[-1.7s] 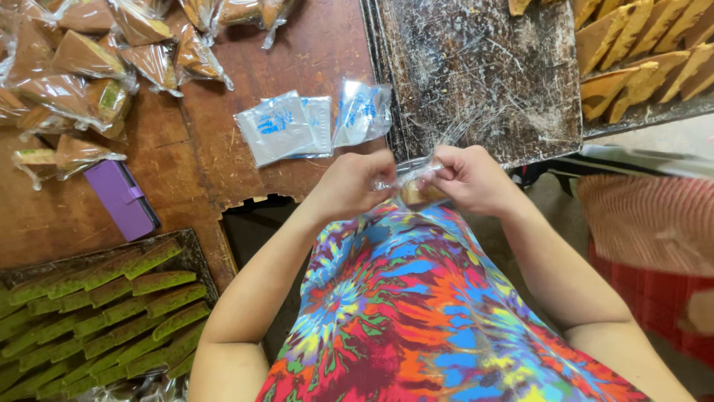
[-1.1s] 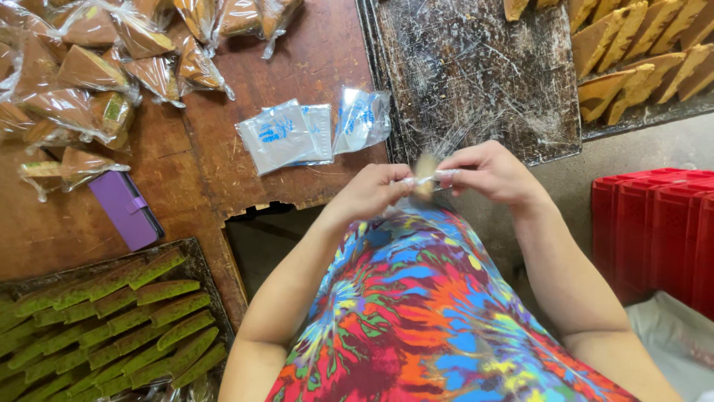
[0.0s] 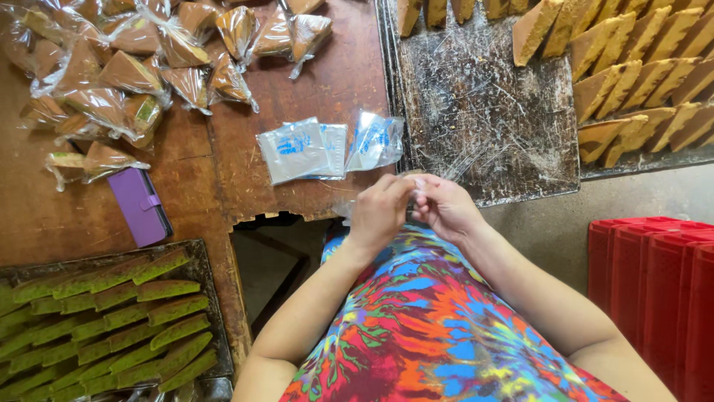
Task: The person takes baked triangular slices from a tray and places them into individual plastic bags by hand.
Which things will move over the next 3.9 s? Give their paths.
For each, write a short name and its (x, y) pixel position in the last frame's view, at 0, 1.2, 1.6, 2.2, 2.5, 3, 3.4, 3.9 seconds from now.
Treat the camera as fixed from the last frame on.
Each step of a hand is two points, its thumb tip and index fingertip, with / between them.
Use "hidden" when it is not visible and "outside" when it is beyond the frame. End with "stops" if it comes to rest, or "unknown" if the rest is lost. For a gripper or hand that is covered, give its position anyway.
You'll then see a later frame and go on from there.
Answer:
golden triangular cake slice: (534, 30) (534, 30) (534, 30) (534, 30) (534, 30) (526, 45) (487, 74) (468, 172)
clear plastic bag: hidden (384, 199) (413, 196) (454, 161) (415, 186) (376, 193) (418, 198) (444, 180)
left hand: (409, 195)/(410, 182) (373, 180)/(358, 161) (395, 185)/(381, 184) (423, 190)/(405, 191) (398, 179)/(396, 176) (354, 204)/(356, 173) (397, 209)/(412, 176) (436, 187)/(451, 147)
right hand: (416, 182)/(406, 184) (387, 178)/(385, 179) (432, 165)/(428, 163) (432, 183)/(428, 178) (426, 183)/(426, 162) (540, 4)/(557, 13) (506, 69)/(516, 66) (447, 184)/(452, 160)

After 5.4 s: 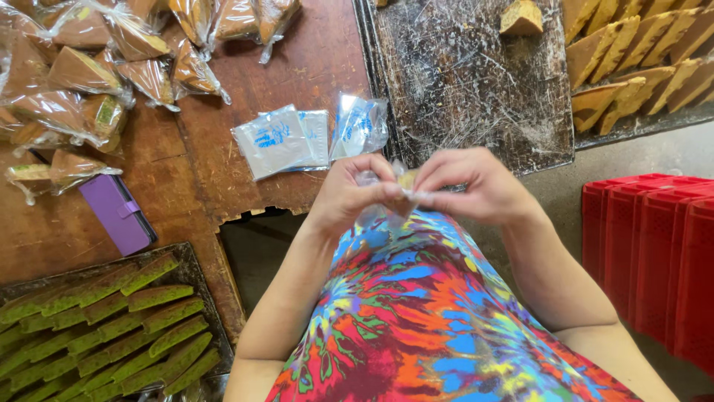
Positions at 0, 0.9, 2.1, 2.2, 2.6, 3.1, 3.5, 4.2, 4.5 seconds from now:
golden triangular cake slice: (402, 194) (363, 219) hidden hidden hidden hidden hidden hidden hidden
thick golden cake wedge: (521, 18) (521, 18) (521, 18) (521, 18) (521, 18) (521, 18) (510, 12) (413, 142) (417, 168)
clear plastic bag: (399, 194) (366, 211) hidden hidden hidden hidden hidden hidden hidden
clear plastic bag: hidden hidden (401, 200) (406, 200) (406, 186) (394, 178) (378, 188) (422, 144) (414, 161)
left hand: (390, 184)/(389, 188) (366, 213)/(356, 202) (369, 198)/(368, 193) (380, 204)/(376, 204) (399, 189)/(395, 194) (372, 208)/(381, 194) (357, 206)/(361, 175) (418, 179)/(434, 140) (396, 175)/(392, 146)
right hand: (425, 197)/(420, 195) (353, 200)/(357, 193) (404, 168)/(402, 163) (409, 172)/(405, 165) (411, 176)/(411, 164) (410, 147)/(402, 138) (511, 10)/(540, 2) (439, 170)/(432, 179) (434, 176)/(433, 170)

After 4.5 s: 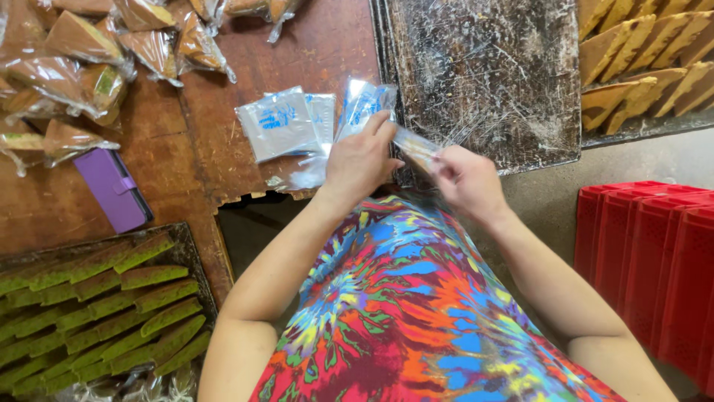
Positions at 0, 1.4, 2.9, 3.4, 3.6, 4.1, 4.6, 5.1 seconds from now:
thick golden cake wedge: (419, 155) (415, 215) hidden hidden hidden hidden hidden hidden
golden triangular cake slice: outside outside outside outside outside outside outside (416, 88)
clear plastic bag: (416, 150) (410, 206) hidden hidden hidden hidden hidden hidden
clear plastic bag: hidden hidden (352, 182) (411, 180) (415, 174) (352, 132) (301, 173) (399, 151)
left hand: (397, 163)/(394, 132) (400, 181)/(409, 157) (340, 161)/(322, 151) (383, 182)/(382, 177) (383, 165)/(382, 170) (336, 171)/(339, 167) (279, 196)/(278, 164) (382, 149)/(392, 121)
right hand: (435, 166)/(435, 159) (394, 186)/(393, 178) (350, 167)/(357, 165) (415, 144)/(415, 140) (416, 135)/(421, 123) (361, 137)/(350, 116) outside (439, 121)/(455, 98)

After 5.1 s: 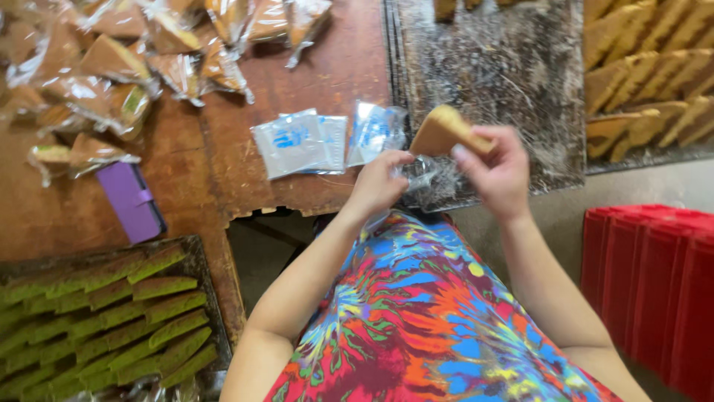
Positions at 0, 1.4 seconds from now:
clear plastic bag: (417, 179) (440, 150)
left hand: (400, 176)/(411, 149) (433, 200)/(428, 194)
right hand: (460, 153)/(475, 132) (471, 179)/(466, 172)

